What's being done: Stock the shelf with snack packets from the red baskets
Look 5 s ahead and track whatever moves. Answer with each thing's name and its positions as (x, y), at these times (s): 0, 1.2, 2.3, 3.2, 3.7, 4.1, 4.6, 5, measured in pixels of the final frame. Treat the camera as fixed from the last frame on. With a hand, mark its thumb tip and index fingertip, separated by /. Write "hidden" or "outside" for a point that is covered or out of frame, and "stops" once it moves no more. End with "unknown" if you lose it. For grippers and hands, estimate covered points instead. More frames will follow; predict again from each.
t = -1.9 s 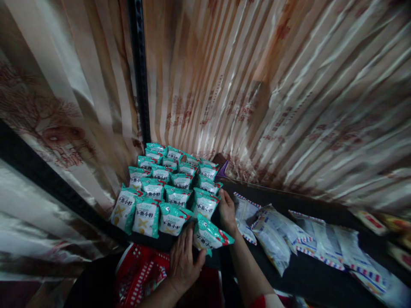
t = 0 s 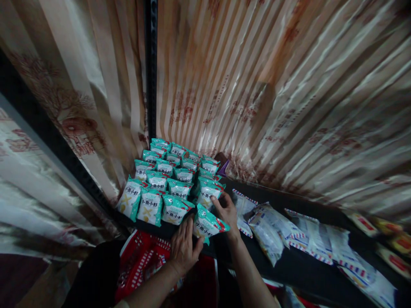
teal and white snack packet: (209, 223) (202, 215) (199, 215) stops
white and orange packet with striped edges: hidden hidden hidden (173, 282) (177, 277) (179, 284) (201, 301) outside
left hand: (200, 238)/(192, 217) (182, 256)/(185, 235) (172, 245)/(177, 226) (160, 282)/(169, 270) (169, 286)/(176, 266) (171, 288)/(181, 269) (186, 287)/(178, 265) (204, 299)/(192, 261)
right hand: (213, 197)/(215, 193) (205, 225)/(205, 215) (202, 229)/(208, 215) (183, 273)/(187, 266) (186, 273)/(190, 264) unknown

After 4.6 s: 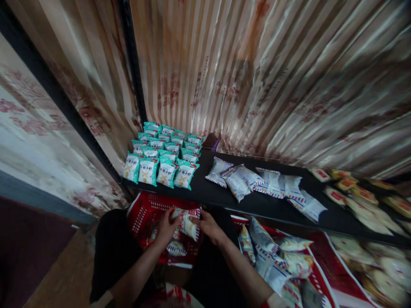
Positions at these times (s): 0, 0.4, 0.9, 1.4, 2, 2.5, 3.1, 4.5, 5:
white and orange packet with striped edges: (187, 222) (199, 220) (208, 210) (208, 195) (213, 178) (217, 154) (212, 148) stops
white and orange packet with striped edges: (218, 172) (218, 172) (218, 172) (231, 170) (240, 167) (239, 171) stops
white packet with striped edges: (236, 184) (236, 184) (236, 184) (244, 188) (259, 188) stops
left hand: (178, 218)/(173, 209) (187, 217)/(181, 201) (204, 217)/(201, 208) (206, 199)/(202, 196) (214, 181)/(210, 179) (215, 162)/(210, 156) (213, 158)/(210, 154) (184, 221)/(188, 218) (158, 227)/(160, 218)
right hand: (188, 218)/(188, 214) (207, 220)/(205, 213) (224, 190)/(214, 189) (222, 166)/(222, 165) (236, 169)/(231, 168) (220, 159)/(221, 158) (216, 152)/(218, 152) (187, 215)/(183, 212) (166, 229)/(166, 227)

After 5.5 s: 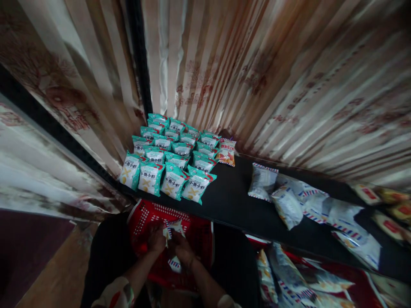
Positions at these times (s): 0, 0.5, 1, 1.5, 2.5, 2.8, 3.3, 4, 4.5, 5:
white and orange packet with striped edges: (173, 231) (182, 243) (228, 241) (247, 196) (230, 155) (230, 153) (228, 153) (225, 157) stops
left hand: (161, 238)/(164, 225) (178, 238)/(175, 230) (224, 231)/(211, 213) (238, 210)/(229, 192) (229, 175)/(226, 168) (228, 176)/(224, 168) (228, 175)/(224, 167) (222, 215)/(229, 206) (174, 262)/(179, 259) (172, 258)/(173, 255)

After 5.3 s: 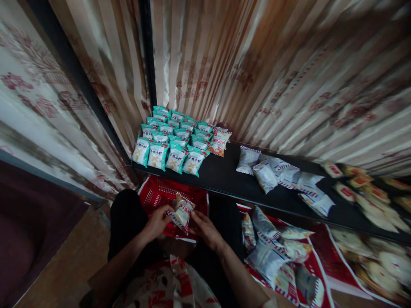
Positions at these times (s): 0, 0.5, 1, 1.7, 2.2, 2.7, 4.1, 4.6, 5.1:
white and orange packet with striped edges: (180, 216) (202, 208) (220, 196) (232, 181) (229, 152) (223, 147) stops
white and orange packet with striped edges: (184, 203) (184, 203) (184, 203) (184, 203) (184, 203) (184, 203) (178, 204) (176, 206) (174, 208)
left hand: (171, 217)/(174, 216) (189, 222)/(187, 209) unknown
right hand: (192, 213)/(190, 212) (206, 212)/(206, 205) (222, 203)/(220, 200) (228, 188)/(238, 175) (228, 156)/(236, 151) (222, 150)/(227, 145) unknown

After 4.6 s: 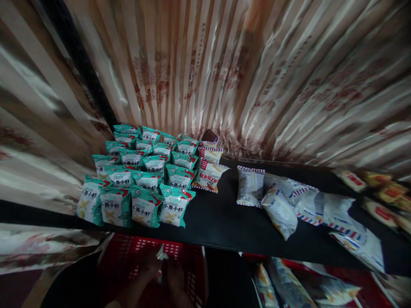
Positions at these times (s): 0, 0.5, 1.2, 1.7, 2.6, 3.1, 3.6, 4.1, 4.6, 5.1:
white and orange packet with striped edges: (159, 263) (153, 277) outside outside (237, 226) (218, 197) (219, 196) (218, 195) (221, 196) (223, 194)

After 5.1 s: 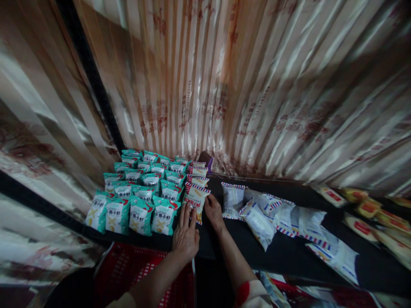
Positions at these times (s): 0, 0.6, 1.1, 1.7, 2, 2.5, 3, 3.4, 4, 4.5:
white and orange packet with striped edges: (195, 199) (195, 202) (194, 207) (180, 229) stops
white and orange packet with striped edges: (232, 200) (234, 195) (227, 196) (219, 232) (227, 250) (211, 258) (197, 219) (193, 210) stops
left hand: (192, 230)/(196, 208) (191, 229)/(194, 207) (190, 232)/(195, 212) (210, 270)/(215, 249) (220, 297)/(222, 263) (194, 298)/(209, 280) (182, 272)/(192, 244) (180, 258)/(189, 233) (179, 256)/(187, 233) (180, 260)/(188, 236)
right hand: (205, 197)/(201, 194) (219, 202)/(218, 192) (223, 211)/(223, 194) (220, 251)/(224, 228) (234, 275)/(235, 247) (215, 294)/(207, 273) (193, 244)/(195, 231) (190, 227)/(192, 217) (191, 221)/(196, 210) (192, 225)/(198, 212)

